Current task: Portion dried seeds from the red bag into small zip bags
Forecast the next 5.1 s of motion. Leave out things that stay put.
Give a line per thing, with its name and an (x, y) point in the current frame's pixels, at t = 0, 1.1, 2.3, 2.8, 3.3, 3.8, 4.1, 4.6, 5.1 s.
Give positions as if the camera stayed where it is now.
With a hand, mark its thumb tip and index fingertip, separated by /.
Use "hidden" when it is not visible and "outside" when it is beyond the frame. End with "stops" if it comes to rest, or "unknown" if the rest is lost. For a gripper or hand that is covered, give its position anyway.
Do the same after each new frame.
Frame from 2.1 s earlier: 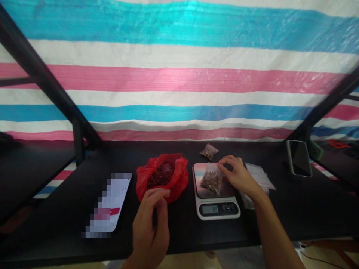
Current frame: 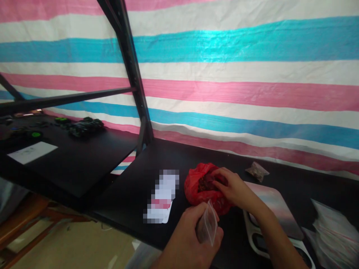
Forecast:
small clear zip bag: (207, 226) (215, 206) (201, 211) (197, 214) (205, 206) (207, 205) (199, 205) (238, 225) (267, 202)
small clear plastic scoop cup: (210, 180) (223, 179) (217, 180) (214, 185) (210, 189) (218, 173) (212, 181) (212, 176) (212, 176)
left hand: (219, 232)/(215, 226) (230, 203)/(224, 204) (214, 210)/(209, 206) (208, 214)/(205, 207) (219, 199)/(213, 197) (221, 199)/(214, 196) (212, 197)/(206, 192) (228, 195)/(234, 200) (233, 203)/(240, 205)
right hand: (214, 181)/(210, 179) (229, 174)/(227, 175) (216, 181)/(214, 179) (216, 181)/(215, 182) (218, 197)/(214, 185) (225, 179)/(223, 172) (216, 180)/(213, 179) (241, 198)/(240, 200) (274, 186)/(273, 186)

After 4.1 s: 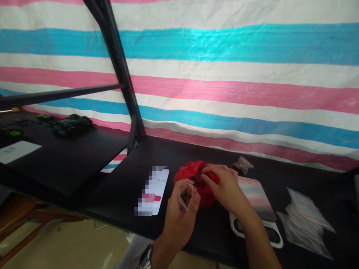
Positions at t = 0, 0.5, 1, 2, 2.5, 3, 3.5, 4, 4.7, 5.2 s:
small clear zip bag: (186, 197) (219, 212) (248, 192) (249, 193) (249, 193) (249, 193) (249, 193) (225, 193) (211, 193) (210, 194)
left hand: (197, 189)/(193, 185) (211, 186)/(218, 191) (215, 193)/(221, 195) (205, 203)/(211, 206) (197, 196)/(199, 203) (202, 194)/(203, 202) (204, 195)/(206, 200) (237, 194)/(233, 186) (212, 181)/(217, 182) (202, 181)/(204, 182)
right hand: (203, 174)/(201, 173) (222, 188)/(222, 191) (254, 178)/(254, 178) (264, 177)/(258, 175) (254, 178)/(248, 175) (253, 177)/(247, 174) (254, 179)/(247, 172) (227, 176)/(221, 168) (206, 175)/(197, 182) (206, 175)/(200, 184)

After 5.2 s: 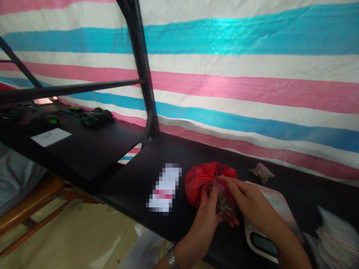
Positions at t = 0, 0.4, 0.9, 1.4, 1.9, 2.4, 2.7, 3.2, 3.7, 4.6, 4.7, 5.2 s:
small clear zip bag: (224, 200) (225, 200) (223, 196) (229, 194) (268, 204) (268, 204) (268, 204) (268, 204) (266, 206) (236, 198) (235, 196) (239, 193)
left hand: (218, 184)/(217, 185) (219, 184)/(228, 190) (223, 185)/(220, 184) (235, 200)/(228, 179) (232, 200)/(231, 189) (228, 201)/(230, 193) (224, 200)/(228, 193) (228, 200)/(233, 195) (230, 203)/(235, 199) (240, 187)/(238, 191) (238, 187)/(237, 190) (238, 188)/(242, 191)
right hand: (222, 178)/(214, 187) (222, 181)/(212, 187) (232, 184)/(223, 181) (248, 189)/(238, 186) (286, 191)/(278, 187) (313, 187)/(296, 184) (302, 184)/(286, 182) (296, 183)/(278, 186) (279, 191)/(276, 192) (248, 185)/(252, 175) (245, 186)/(248, 173) (247, 185)/(250, 175)

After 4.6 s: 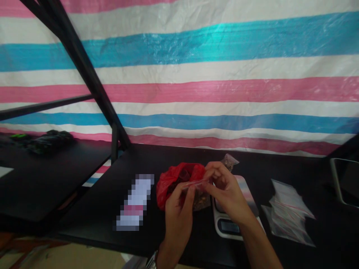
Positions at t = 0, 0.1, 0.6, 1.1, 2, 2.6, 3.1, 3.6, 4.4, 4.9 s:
small clear zip bag: (199, 194) (199, 193) (203, 188) (212, 183) (248, 165) stops
small clear zip bag: hidden hidden hidden hidden (286, 202) (216, 223) (196, 211) (180, 207) (179, 226) (170, 204)
left hand: (195, 184)/(198, 188) (194, 184)/(197, 186) (195, 185)/(200, 187) (194, 187)/(202, 184) (172, 188)/(181, 188) (244, 263)/(223, 198) (205, 221)/(211, 205) (164, 199)/(191, 206) (177, 210)/(195, 217) (161, 193)/(174, 189)
right hand: (201, 181)/(204, 170) (199, 181)/(200, 169) (201, 181)/(203, 171) (214, 170)/(220, 162) (299, 212)/(282, 196) (235, 219)/(238, 229) (202, 201)/(198, 209) (182, 210)/(171, 212) (184, 223)/(182, 227) (192, 193)/(189, 201)

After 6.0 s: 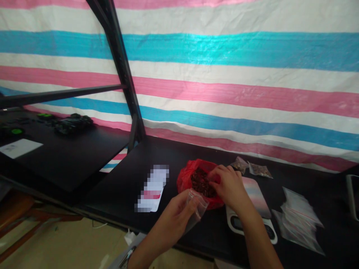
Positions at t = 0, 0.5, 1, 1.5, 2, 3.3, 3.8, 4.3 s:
small clear zip bag: (195, 208) (192, 200) (188, 199) (184, 196) (191, 192) (182, 195) (181, 192) (187, 190)
small clear plastic scoop cup: (210, 182) (206, 184) (202, 184) (196, 178) (202, 176) (206, 174) (192, 179) (199, 174)
left hand: (200, 192)/(202, 209) (193, 178)/(202, 192) (189, 177)/(197, 192) (188, 175)/(190, 191) (199, 188)/(196, 182) (188, 186)/(184, 178) (184, 175)/(184, 174) (194, 184)/(190, 175)
right hand: (211, 180)/(207, 179) (208, 186)/(206, 186) (205, 180)/(204, 178) (194, 182)/(193, 179) (207, 173)/(205, 172) (204, 175)/(203, 171) (193, 179)/(190, 180) (203, 171)/(201, 171)

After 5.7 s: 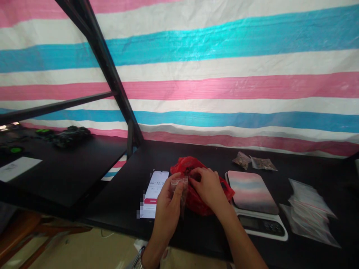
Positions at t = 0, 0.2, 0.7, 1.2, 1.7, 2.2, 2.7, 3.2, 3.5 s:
small clear zip bag: (181, 191) (181, 191) (188, 187) (187, 188) (187, 186) (183, 188) (187, 186) (186, 202) (180, 192)
small clear plastic scoop cup: (191, 177) (191, 177) (202, 172) (194, 173) (197, 168) (189, 171) (206, 155) (199, 176) (193, 177)
left hand: (183, 179)/(181, 175) (183, 178)/(181, 174) (194, 184)/(189, 174) (195, 184)/(190, 171) (194, 185)/(189, 172) (190, 183)/(184, 172) (192, 184)/(184, 172) (190, 186)/(185, 182) (181, 178)/(182, 175)
right hand: (192, 177)/(189, 176) (191, 179)/(188, 179) (205, 169)/(203, 171) (199, 179)/(193, 172) (202, 175)/(197, 167) (194, 175)/(191, 167) (210, 158)/(210, 154) (200, 174)/(198, 172) (194, 178)/(191, 177)

